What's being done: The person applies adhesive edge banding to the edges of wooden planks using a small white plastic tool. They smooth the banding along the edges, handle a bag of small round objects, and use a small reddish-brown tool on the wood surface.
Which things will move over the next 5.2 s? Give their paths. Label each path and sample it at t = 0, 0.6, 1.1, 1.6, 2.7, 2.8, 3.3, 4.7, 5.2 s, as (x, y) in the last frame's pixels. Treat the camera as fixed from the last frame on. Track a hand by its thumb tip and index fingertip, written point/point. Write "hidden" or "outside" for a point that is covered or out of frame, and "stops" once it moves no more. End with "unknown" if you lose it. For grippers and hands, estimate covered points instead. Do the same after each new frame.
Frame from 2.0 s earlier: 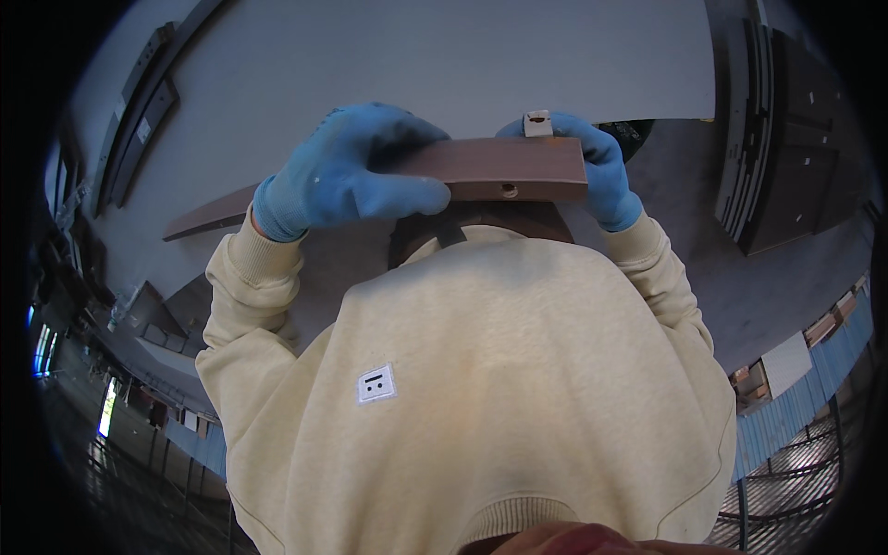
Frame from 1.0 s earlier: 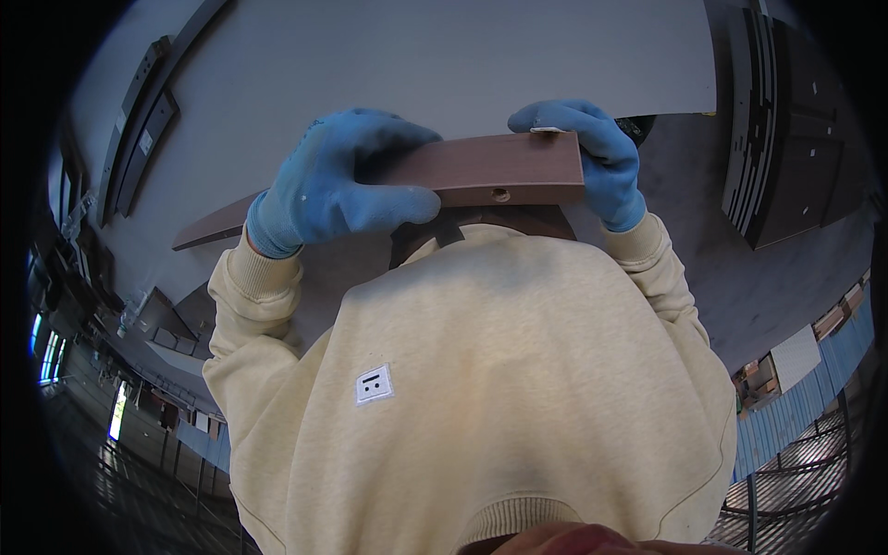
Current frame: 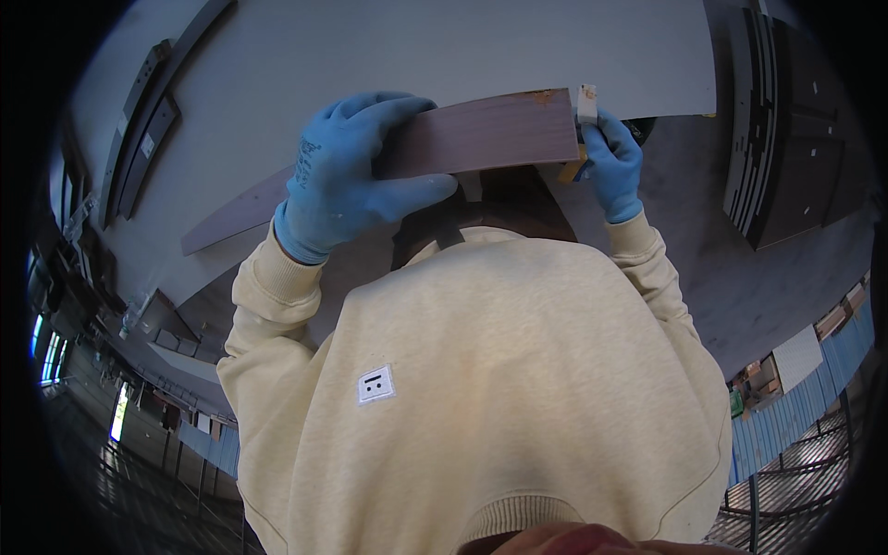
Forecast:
long brown wooden plank: (388, 150) (402, 144) (400, 145) (401, 144) (367, 139) (368, 136) (359, 141) stops
small white plastic spatula: (587, 105) (571, 82) (557, 85) (567, 87) (644, 82) (643, 83) (636, 73) outside outside
left hand: (442, 178)/(422, 106) (458, 167)/(434, 98) (459, 164)/(434, 97) (461, 165)/(436, 94) (494, 115)/(474, 73) (496, 114)/(477, 72) (504, 106)/(480, 50) unknown
right hand: (586, 127)/(576, 109) (623, 91)/(596, 63) (621, 84)/(579, 61) (628, 89)/(589, 67) (640, 107)/(639, 78) (639, 107)/(638, 81) (631, 92)/(629, 73) (618, 1)/outside outside

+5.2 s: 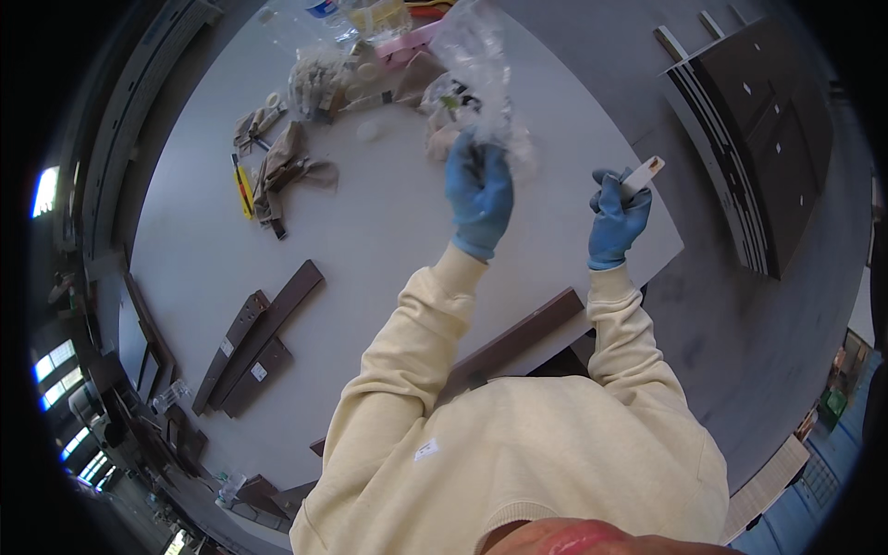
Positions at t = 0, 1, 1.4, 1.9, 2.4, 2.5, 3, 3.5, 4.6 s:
small white plastic spatula: (642, 175) (657, 145) (669, 140) (562, 120) (451, 174) (465, 178) (507, 206) (499, 261) (472, 308)
crumpled clear plastic bag with black print: (475, 90) (641, 112) (619, 115) hidden hidden hidden hidden hidden hidden
clear plastic bag of filler tubes: (319, 80) (319, 80) (318, 81) (346, 195) (422, 260) stops
white filler tube with dark tip: hidden hidden hidden (341, 144) (460, 243) (465, 245) (484, 239) (444, 274) (431, 283)
left hand: (496, 149)/(486, 130) (345, 85)/(320, 55) (317, 91)/(317, 79) (339, 202)/(342, 182) (433, 304)/(437, 285) (440, 304)/(439, 285) (426, 284)/(402, 270) (409, 277)/(411, 273) (402, 282)/(402, 282)
right hand: (606, 178)/(619, 173) (651, 146)/(662, 143) (661, 137)/(668, 134) (542, 125)/(530, 123) (435, 209)/(439, 197) (449, 214)/(450, 203) (481, 234)/(477, 229) (461, 274)/(442, 259) (455, 304)/(436, 277)

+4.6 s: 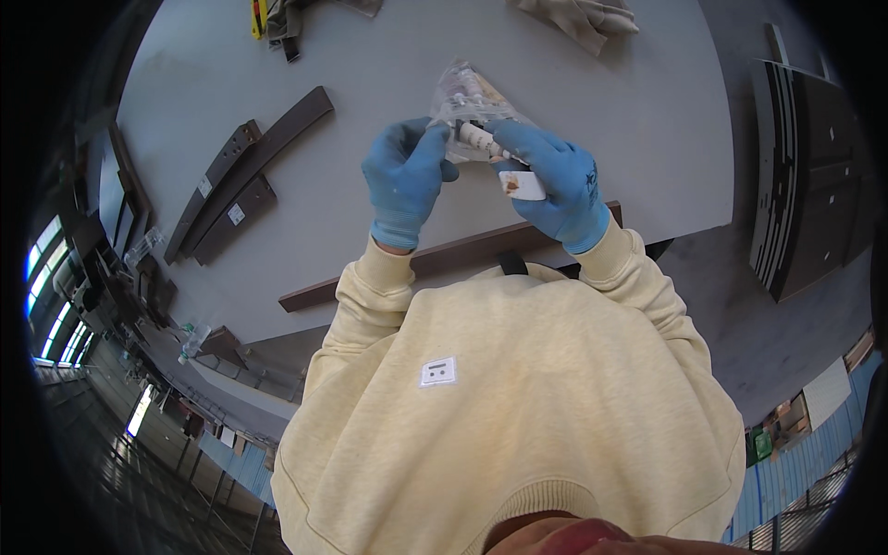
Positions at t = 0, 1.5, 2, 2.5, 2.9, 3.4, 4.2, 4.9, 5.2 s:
small white plastic spatula: (523, 185) (517, 106) (493, 109) (497, 99) (534, 92) (569, 94) (560, 86) (550, 79) (553, 80)
clear plastic bag of filler tubes: (469, 108) (457, 109) (462, 121) (471, 123) (488, 123) (504, 124) (505, 126) (504, 125) (513, 130)
left hand: (439, 128)/(437, 129) (504, 153)/(502, 152) (429, 110)/(423, 90) (446, 111)/(443, 96) (455, 110)/(448, 93) (469, 93)/(457, 99) (465, 94)/(454, 95) (467, 89)/(458, 90) (493, 90)/(485, 85)
right hand: (500, 173)/(493, 133) (498, 113)/(503, 61) (490, 121)/(481, 58) (496, 109)/(496, 59) (520, 101)/(523, 64) (537, 105)/(545, 82) (534, 102)/(548, 78) (531, 97)/(540, 71) (538, 107)/(541, 86)

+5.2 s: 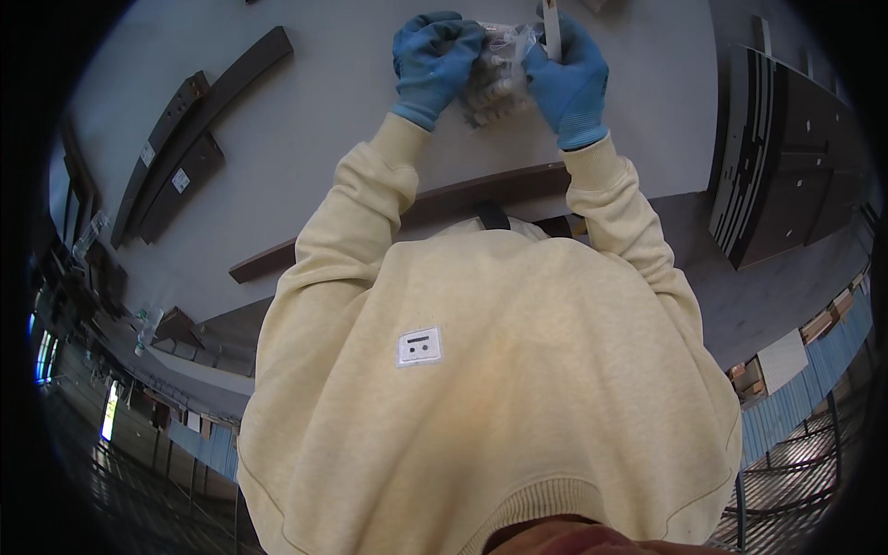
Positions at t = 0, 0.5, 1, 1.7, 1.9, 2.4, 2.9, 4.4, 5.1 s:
small white plastic spatula: (551, 28) (549, 35) (572, 34) (618, 61) (618, 58) (595, 10) (614, 39) (565, 67) (713, 83)
clear plastic bag of filler tubes: (498, 75) (510, 74) (522, 76) (541, 78) (542, 77) (551, 49) (561, 51) (516, 80) (526, 80)
left hand: (478, 33)/(469, 28) (483, 45)/(484, 33) (513, 45)/(519, 29) (533, 61)/(535, 30) (530, 61)/(536, 31) (573, 77)/(538, 12) (588, 81)/(535, 21) (488, 82)/(480, 96) (492, 72)/(484, 86)
right hand: (531, 53)/(536, 33) (529, 51)/(535, 31) (548, 45)/(551, 33) (579, 53)/(585, 45) (574, 52)/(583, 43) (580, 24)/(574, 12) (587, 51)/(598, 54) (553, 84)/(576, 43) (659, 78)/(675, 55)

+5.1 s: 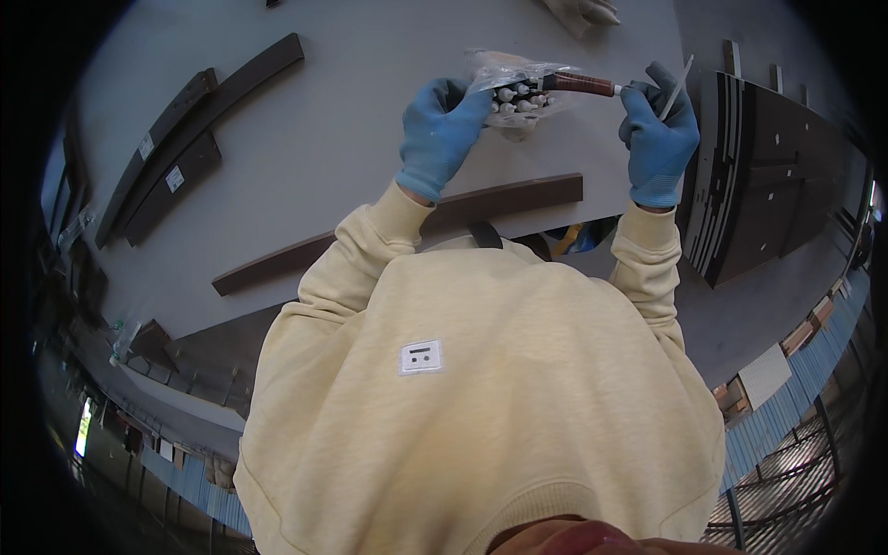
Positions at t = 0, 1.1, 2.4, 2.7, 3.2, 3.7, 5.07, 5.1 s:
small white plastic spatula: (676, 89) (541, 104) (585, 105) (591, 98) (610, 92) (564, 100) outside outside
clear plastic bag of filler tubes: (513, 94) (502, 97) (485, 107) (491, 100) (496, 96) (479, 103) outside outside
reddish-brown filler tube: (580, 85) (529, 90) hidden hidden hidden hidden hidden hidden
left hand: (484, 86)/(475, 100) (470, 88)/(463, 104) (473, 142)/(408, 100) (493, 151)/(471, 96) (498, 180)/(511, 157) (449, 182)/(479, 150) (442, 28)/outside (445, 12)/outside
right hand: (629, 88)/(643, 68) (543, 103)/(551, 63) (548, 115)/(555, 80) (556, 108)/(562, 75) (569, 98)/(578, 74) (531, 107)/(541, 77) outside outside

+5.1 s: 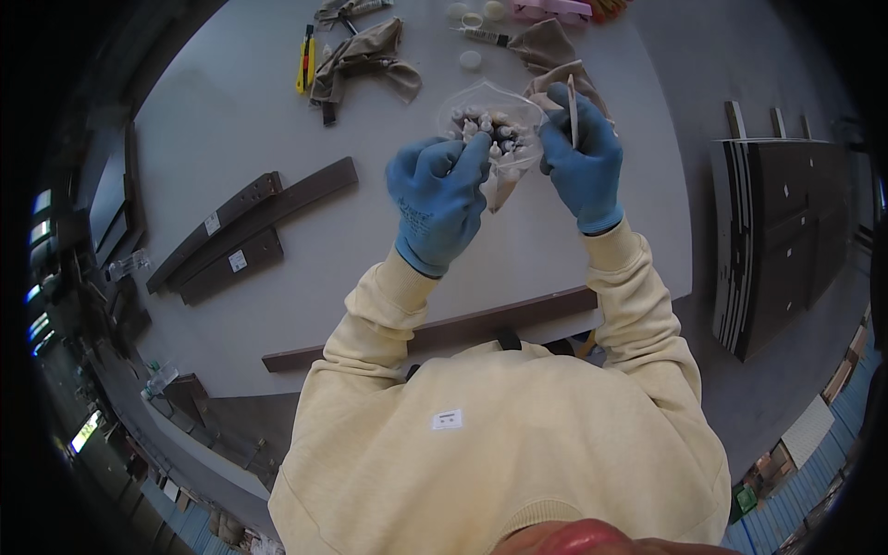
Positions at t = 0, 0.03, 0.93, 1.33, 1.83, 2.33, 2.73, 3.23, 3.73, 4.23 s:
small white plastic spatula: (573, 111) (579, 102) (596, 66) (605, 95) (602, 119) (585, 151) (577, 146) (517, 123) (426, 99) (439, 88)
clear plastic bag of filler tubes: (494, 139) (494, 126) (525, 67) stops
stained beige rag: (365, 62) (365, 62) (354, 54) (376, 60) (393, 55) (394, 66) stops
reddish-brown filler tube with white nozzle: hidden hidden hidden hidden (338, 60) (338, 60) (340, 52) (373, 126) (381, 75) (381, 70)
left hand: (466, 182)/(493, 147) (467, 169)/(494, 133) (397, 65)/(398, 43) (354, 78)/(347, 65) (414, 77)/(405, 73) (358, 70)/(334, 78) (348, 71)/(327, 79) (381, 152)/(372, 151) (380, 87)/(385, 82) (390, 89)/(389, 84)
right hand: (547, 133)/(553, 100) (551, 122)/(556, 90) (576, 65)/(578, 57) (585, 92)/(586, 85) (577, 122)/(579, 106) (560, 155)/(560, 140) (561, 152)/(567, 146) (520, 135)/(519, 130) (424, 119)/(427, 125) (448, 108)/(440, 99)

